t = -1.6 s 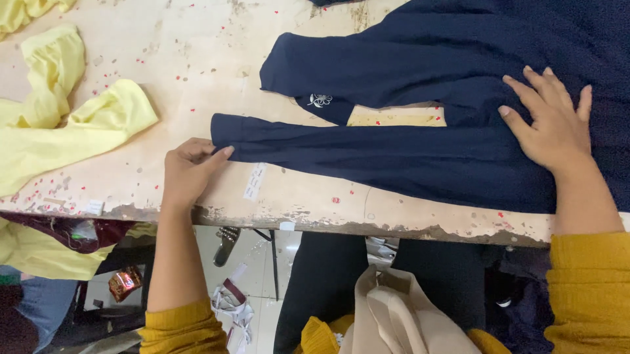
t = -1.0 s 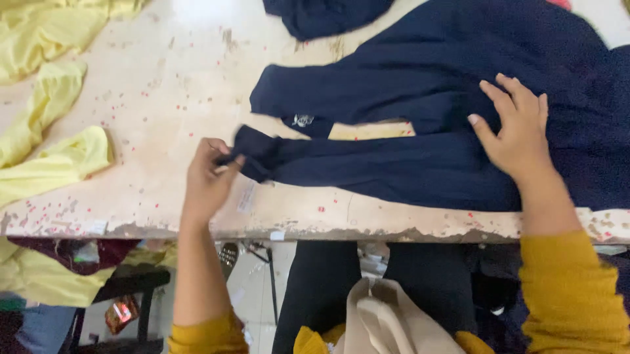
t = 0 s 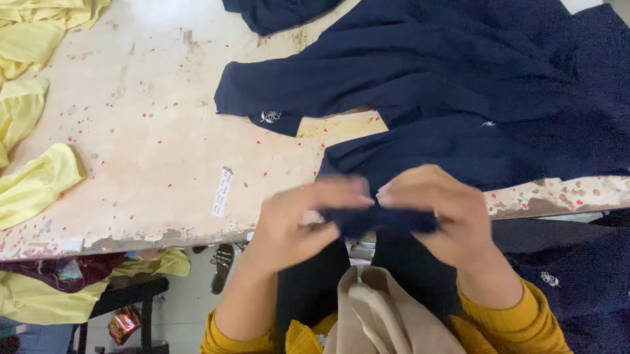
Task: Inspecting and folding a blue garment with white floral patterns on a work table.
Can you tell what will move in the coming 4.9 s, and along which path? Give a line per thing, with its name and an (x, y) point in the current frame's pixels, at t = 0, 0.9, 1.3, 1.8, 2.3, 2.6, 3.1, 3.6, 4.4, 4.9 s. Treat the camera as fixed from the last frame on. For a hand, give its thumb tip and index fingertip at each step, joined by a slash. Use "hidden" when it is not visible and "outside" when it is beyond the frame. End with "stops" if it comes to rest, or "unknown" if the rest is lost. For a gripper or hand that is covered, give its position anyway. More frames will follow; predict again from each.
navy blue shirt with white flowers: (453, 88) (382, 112) (366, 117) (333, 117) (325, 123) (316, 116) (320, 122) (314, 120) (322, 118) (358, 103)
right hand: (401, 219)/(384, 204) (489, 232)/(474, 217) (430, 191)/(441, 148) (391, 177)/(407, 137) (407, 169)/(427, 132) (339, 164)/(316, 155) (340, 155)/(318, 110) (340, 126)/(322, 104) (324, 228)/(329, 173) (312, 241)/(310, 195)

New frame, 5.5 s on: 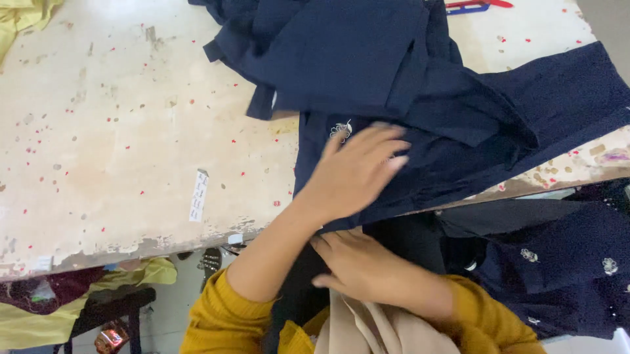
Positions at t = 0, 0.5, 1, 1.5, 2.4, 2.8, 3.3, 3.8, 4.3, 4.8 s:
navy blue shirt with white flowers: (394, 103) (336, 119) (375, 116) (350, 117) (348, 112) (345, 112) (345, 108) stops
left hand: (400, 164)/(407, 150) (294, 187)/(302, 153) (295, 190)/(303, 154) (261, 184)/(254, 178) (250, 230)/(251, 227) (246, 219)/(246, 212) (279, 235)/(262, 222) (250, 233)/(246, 228) (232, 216)/(259, 195) (235, 218)/(251, 207)
right hand: (314, 275)/(316, 248) (367, 120)/(358, 99) (599, 146)/(598, 145) (421, 120)/(433, 85) (347, 208)/(340, 201) (347, 192)/(341, 192) (345, 174)/(340, 175) (353, 161)/(348, 163) (356, 168)/(347, 170) (360, 169)/(352, 171)

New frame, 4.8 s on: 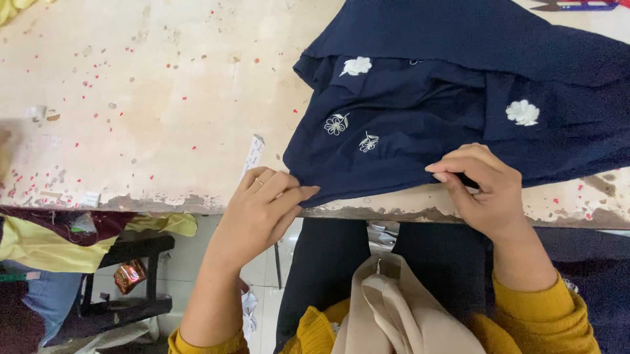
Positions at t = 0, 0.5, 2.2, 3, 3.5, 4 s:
navy blue shirt with white flowers: (443, 98) (445, 99) (399, 95) (362, 91) stops
left hand: (298, 197)/(316, 188) (306, 202)/(321, 196) (287, 193)/(307, 164) (261, 189)/(275, 152) (261, 190)/(274, 151) (262, 191)/(278, 154)
right hand: (440, 170)/(430, 170) (436, 170)/(430, 171) (557, 74)/outside outside outside outside

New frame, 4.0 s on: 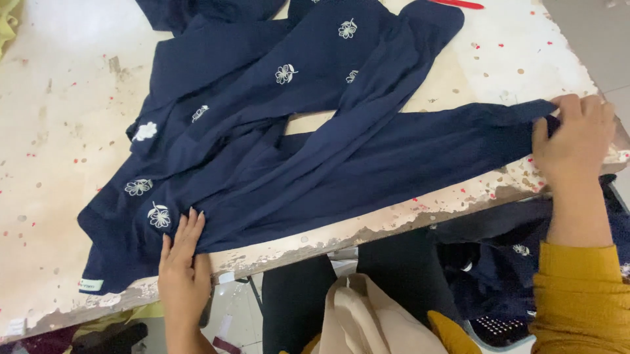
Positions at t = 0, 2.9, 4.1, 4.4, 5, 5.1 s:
navy blue shirt with white flowers: (266, 138) (263, 139) (259, 143) (247, 152) (252, 147) (251, 147)
left hand: (197, 257)/(203, 216) (197, 253)/(202, 212) (181, 261)/(189, 222) (105, 251)/(107, 217) (115, 247)/(116, 217) (120, 249)/(119, 217)

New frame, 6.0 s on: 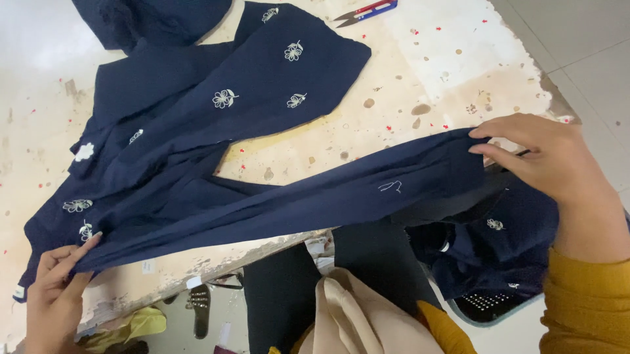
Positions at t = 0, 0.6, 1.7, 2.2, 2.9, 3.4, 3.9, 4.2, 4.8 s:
navy blue shirt with white flowers: (197, 157) (199, 155) (205, 154) (226, 148) (178, 165) stops
left hand: (89, 268)/(92, 239) (92, 267)/(95, 239) (114, 266)/(115, 235) (177, 254)/(175, 243) (48, 268)/(43, 255) (48, 270)/(45, 256) (54, 269)/(51, 256) (59, 268)/(57, 253) (60, 267)/(61, 254)
right hand: (480, 152)/(476, 137) (518, 138)/(509, 149) (538, 104)/(565, 89) unknown

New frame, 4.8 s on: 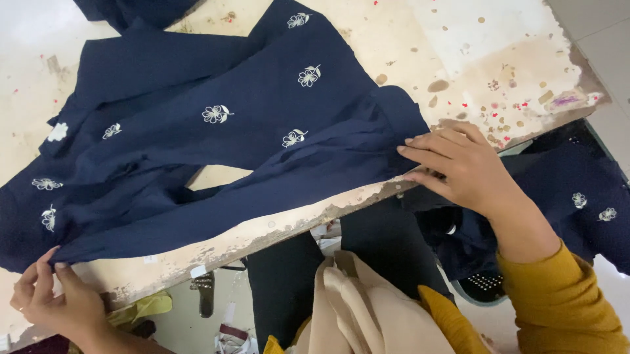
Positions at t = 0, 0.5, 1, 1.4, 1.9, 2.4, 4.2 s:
navy blue shirt with white flowers: (177, 157) (178, 158) (182, 158) (184, 160) (183, 160) (185, 153) (220, 148)
left hand: (59, 265)/(58, 253) (55, 265)/(54, 251) (57, 266)/(55, 252) (59, 267)/(57, 251) (60, 268)/(56, 252) (66, 263)/(64, 251) outside/(40, 191)
right hand: (405, 173)/(399, 152) (446, 164)/(440, 150) (483, 188)/(451, 189) (462, 189)/(458, 163) (471, 180)/(477, 160) (444, 148)/(436, 158) (539, 94)/(535, 88)

